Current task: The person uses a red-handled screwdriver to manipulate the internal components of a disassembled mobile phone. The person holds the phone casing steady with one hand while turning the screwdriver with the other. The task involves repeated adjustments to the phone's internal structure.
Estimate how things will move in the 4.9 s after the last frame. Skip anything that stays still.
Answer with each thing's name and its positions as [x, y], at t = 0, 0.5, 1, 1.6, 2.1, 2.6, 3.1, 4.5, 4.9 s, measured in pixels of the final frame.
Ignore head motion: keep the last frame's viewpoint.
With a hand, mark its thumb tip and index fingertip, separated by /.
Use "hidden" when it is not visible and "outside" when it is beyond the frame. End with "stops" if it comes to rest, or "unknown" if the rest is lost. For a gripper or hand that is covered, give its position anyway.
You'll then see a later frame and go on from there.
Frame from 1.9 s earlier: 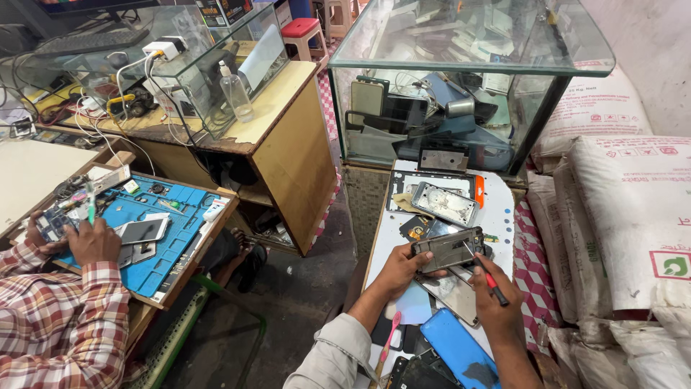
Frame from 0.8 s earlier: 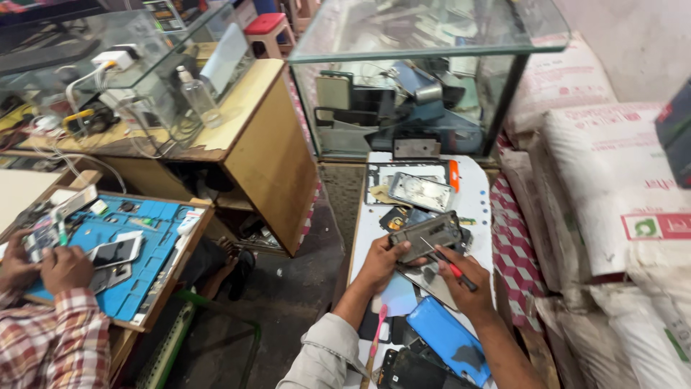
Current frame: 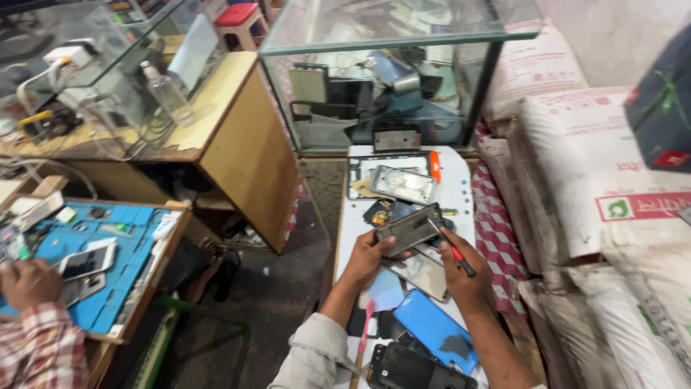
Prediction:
red-handled screwdriver: [455, 251] [445, 258] [453, 253] [452, 255] [440, 259] [451, 248] [443, 253] [454, 251] [444, 256]
right hand: [443, 246]/[444, 232] [432, 254]/[433, 236] [441, 247]/[441, 232] [440, 249]/[440, 234] [430, 257]/[428, 238] [440, 244]/[442, 228] [431, 252]/[434, 231] [440, 245]/[439, 231] [432, 255]/[431, 237]

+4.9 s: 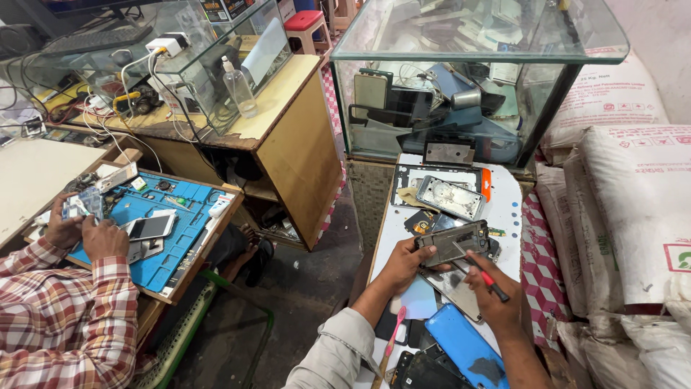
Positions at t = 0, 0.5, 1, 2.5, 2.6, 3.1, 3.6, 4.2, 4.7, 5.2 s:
right hand: [471, 271]/[471, 253] [483, 263]/[483, 249] [470, 270]/[469, 253] [479, 263]/[480, 248] [472, 270]/[473, 254] [472, 268]/[472, 251] [472, 270]/[472, 252] [480, 263]/[480, 249] [465, 272]/[465, 256] [475, 266]/[474, 252]

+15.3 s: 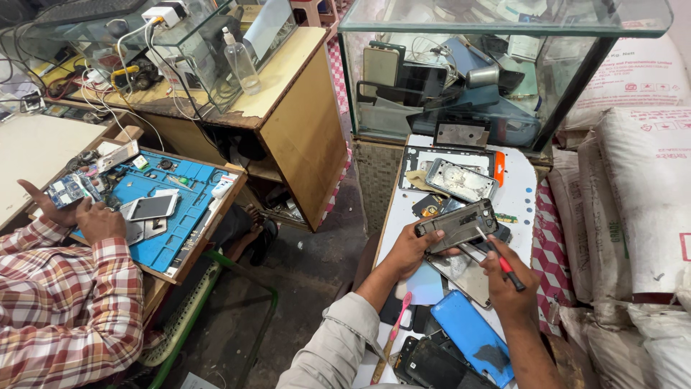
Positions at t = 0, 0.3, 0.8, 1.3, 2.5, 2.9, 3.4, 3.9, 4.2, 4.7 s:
red-handled screwdriver: [502, 261] [495, 264] [492, 263] [481, 266] [490, 263] [483, 263] [501, 254] [486, 259] [483, 261] [499, 262]
right hand: [489, 252]/[490, 236] [484, 255]/[485, 238] [480, 256]/[480, 240] [471, 262]/[472, 245] [477, 255]/[478, 239] [470, 258]/[472, 241] [488, 247]/[490, 230] [472, 257]/[474, 237] [476, 256]/[478, 237] [486, 255]/[491, 237]

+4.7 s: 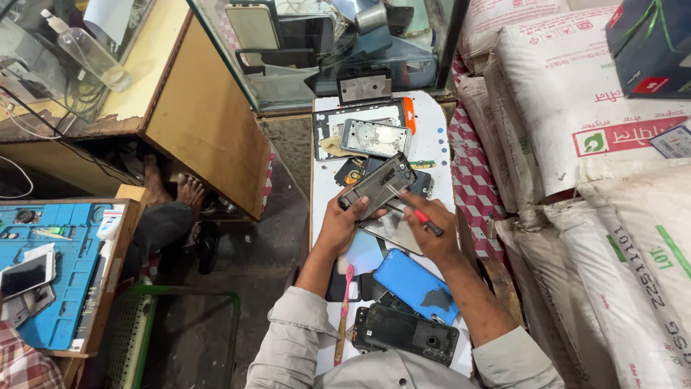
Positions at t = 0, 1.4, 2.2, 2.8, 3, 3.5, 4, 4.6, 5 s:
red-handled screwdriver: [418, 213] [411, 216] [443, 209] [432, 210] [439, 210] [430, 217] [430, 225] [418, 227] [420, 224]
gray disassembled phone frame: [377, 188] [376, 191] [377, 194] [384, 202] [385, 191] [367, 195] [361, 199] [361, 194] [361, 189]
left hand: [365, 196]/[374, 185] [365, 208]/[371, 196] [354, 197]/[363, 190] [349, 187]/[363, 188] [342, 187]/[365, 182] [374, 194]/[381, 181] [364, 195]/[371, 183] [367, 195]/[376, 186] [364, 190]/[368, 175]
right hand: [406, 210]/[405, 192] [399, 212]/[397, 197] [432, 199]/[429, 181] [410, 205]/[413, 197] [417, 202]/[419, 196] [411, 205]/[405, 204] [414, 206]/[403, 205] [399, 219]/[394, 217] [403, 220]/[405, 205]

